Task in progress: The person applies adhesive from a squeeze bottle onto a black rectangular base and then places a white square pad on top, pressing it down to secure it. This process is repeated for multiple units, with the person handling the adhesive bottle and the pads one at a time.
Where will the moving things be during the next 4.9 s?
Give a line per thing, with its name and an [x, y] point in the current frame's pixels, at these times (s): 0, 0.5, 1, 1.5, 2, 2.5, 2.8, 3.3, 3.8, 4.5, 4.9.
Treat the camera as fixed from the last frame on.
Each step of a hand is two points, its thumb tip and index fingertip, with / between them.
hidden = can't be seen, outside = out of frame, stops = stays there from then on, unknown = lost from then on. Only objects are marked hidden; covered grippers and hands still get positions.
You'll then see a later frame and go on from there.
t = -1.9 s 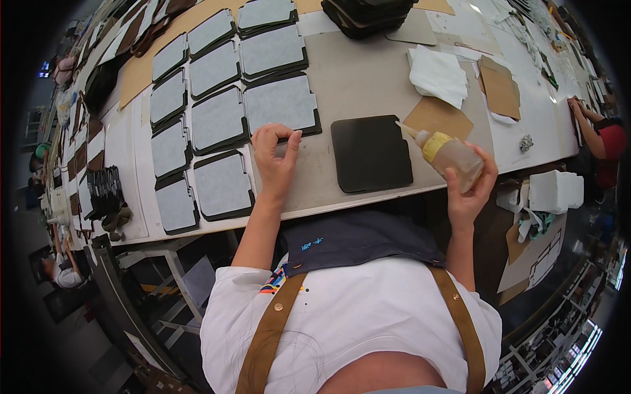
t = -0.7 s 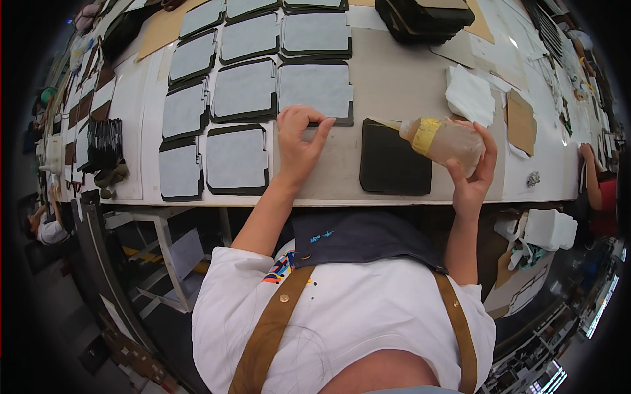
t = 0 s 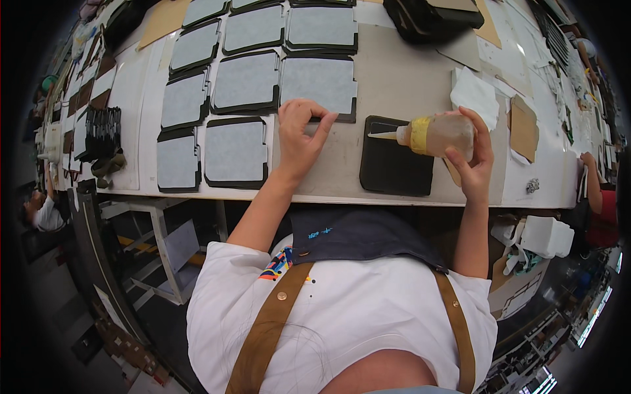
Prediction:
translucent glue squeeze bottle with yellow band: [436, 135] [433, 170] [496, 146] [488, 145] [488, 161] [491, 172] [488, 177] [484, 183] [490, 219] [452, 240] [425, 237]
right hand: [443, 151]/[461, 109] [445, 188]/[456, 135] [515, 158]/[517, 129] [501, 154]/[511, 124] [498, 174]/[511, 138] [501, 187]/[515, 147] [501, 196]/[511, 151] [498, 198]/[506, 155] [503, 233]/[506, 210] [437, 251]/[480, 245] [400, 252]/[457, 240]

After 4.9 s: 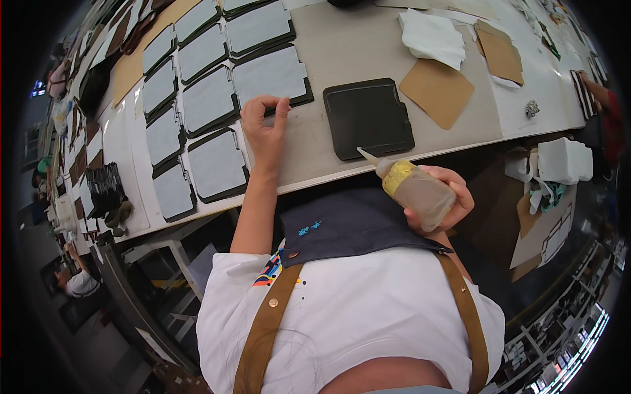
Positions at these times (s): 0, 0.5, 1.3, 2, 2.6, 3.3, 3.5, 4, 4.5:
translucent glue squeeze bottle with yellow band: [415, 191] [482, 136] [486, 121] stops
thin white square pad: [432, 37] [432, 37] [431, 33] [548, 45] [385, 79] [376, 116] [383, 119] [368, 117] [367, 117]
left hand: [286, 100]/[280, 106] [285, 102]/[279, 109] [289, 101]/[286, 108] [431, 66]/[430, 53] [361, 55]/[385, 56] [346, 83]/[364, 78] [355, 117]/[342, 86] [343, 133]/[340, 109] [344, 133]/[337, 111]
right hand: [396, 215]/[455, 185] [510, 159]/[501, 132] [426, 50]/[427, 46] [548, 53]/[547, 53] [392, 117]/[396, 109] [410, 104]/[406, 102] [414, 111]/[413, 112] [397, 104]/[403, 106] [396, 103]/[403, 103]

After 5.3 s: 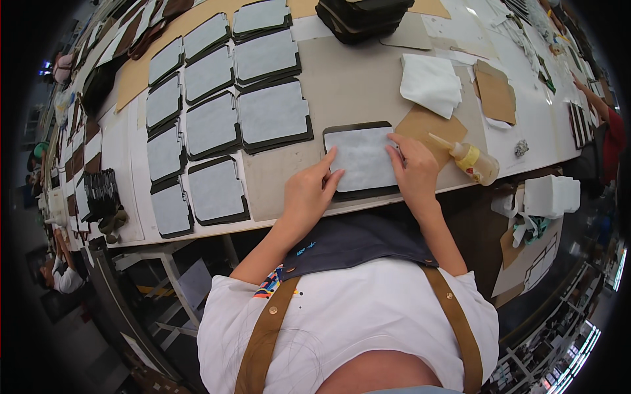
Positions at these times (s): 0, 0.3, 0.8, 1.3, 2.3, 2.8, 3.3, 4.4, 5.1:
black rectangular base piece: [363, 161] [363, 161] [363, 161] [363, 161] [363, 161] [363, 161] [363, 161] [363, 161] [334, 162]
thin white square pad: [363, 159] [362, 159] [361, 161] [362, 159] [362, 159] [362, 159] [362, 159] [362, 159] [334, 161]
left hand: [340, 174]/[335, 149] [340, 174]/[335, 150] [327, 158]/[326, 134] [357, 177]/[349, 135] [404, 198]/[401, 143] [347, 232]/[351, 178] [327, 210]/[332, 187] unknown
right hand: [390, 149]/[393, 139] [390, 150]/[391, 138] [391, 148]/[393, 137] [390, 151]/[393, 138] [423, 158]/[433, 138] [393, 194]/[392, 183] [376, 196]/[380, 185] [368, 195]/[376, 186] [373, 195]/[371, 187]

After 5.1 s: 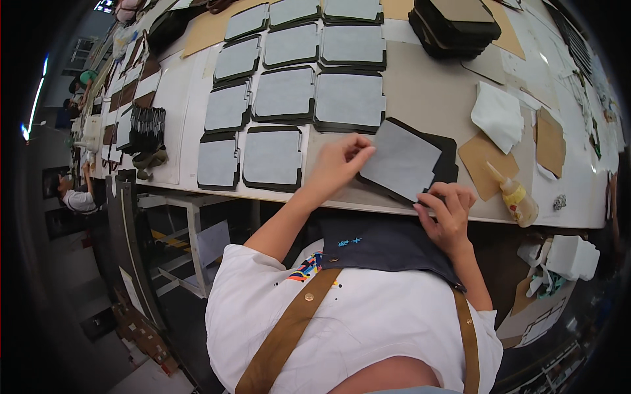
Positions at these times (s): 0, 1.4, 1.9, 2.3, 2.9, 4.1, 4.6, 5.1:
translucent glue squeeze bottle with yellow band: [519, 202] [518, 204] [515, 195] [499, 191] [497, 191] [466, 182] [455, 161] [459, 139]
left hand: [367, 147]/[365, 146] [294, 54]/[302, 56] [368, 113]/[368, 114] [368, 113]/[374, 109] [366, 117]/[372, 115] [364, 117]/[370, 114] stops
right hand: [424, 204]/[425, 196] [526, 211]/[531, 205] [518, 206]/[539, 195] [499, 197]/[524, 191] [497, 199]/[522, 191] [456, 191]/[492, 178] [452, 176]/[487, 145] [463, 150]/[482, 112]

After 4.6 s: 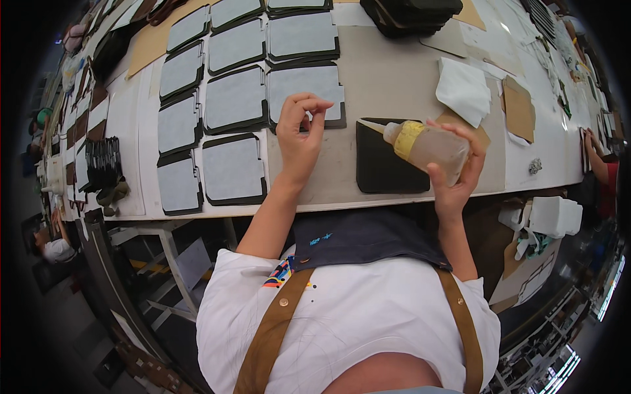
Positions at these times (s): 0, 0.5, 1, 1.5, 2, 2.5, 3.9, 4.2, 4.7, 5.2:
translucent glue squeeze bottle with yellow band: [428, 148] [429, 123] [425, 144] [496, 137] [487, 128] [484, 140] [486, 165] [484, 180] [479, 226] [461, 234]
right hand: [426, 163]/[460, 126] [434, 134]/[450, 92] [435, 156]/[440, 110] [525, 149]/[498, 113] [503, 135]/[505, 105] [501, 153]/[503, 113] [497, 181]/[502, 133] [501, 194]/[503, 149] [484, 236]/[501, 219] [448, 244]/[489, 235]

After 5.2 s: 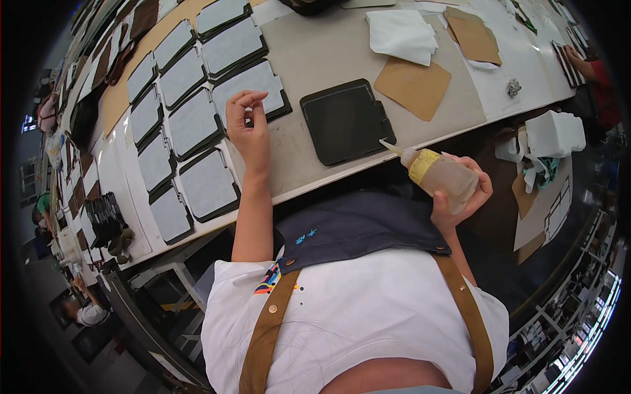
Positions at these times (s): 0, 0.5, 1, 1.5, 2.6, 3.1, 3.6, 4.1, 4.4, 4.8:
translucent glue squeeze bottle with yellow band: [440, 176] [401, 184] [465, 121] [469, 107] stops
thin white square pad: [401, 35] [401, 35] [401, 35] [401, 35] [399, 30] [442, 8] [354, 80] [354, 99] [356, 107] [356, 125]
left hand: [258, 102]/[264, 96] [261, 101]/[266, 97] [260, 102]/[266, 97] [260, 106]/[267, 100] [392, 68]/[397, 55] [396, 28]/[408, 35] [326, 60]/[346, 66] [316, 77]/[331, 70] [305, 90]/[305, 68] [332, 140]/[327, 111]
right hand: [433, 193]/[479, 170] [387, 209]/[440, 173] [494, 138]/[482, 113] [441, 75]/[456, 57] [409, 35]/[410, 35] [449, 43]/[454, 35] [394, 71]/[388, 60] [382, 89]/[376, 81] [383, 97]/[377, 92] [381, 110]/[379, 110]

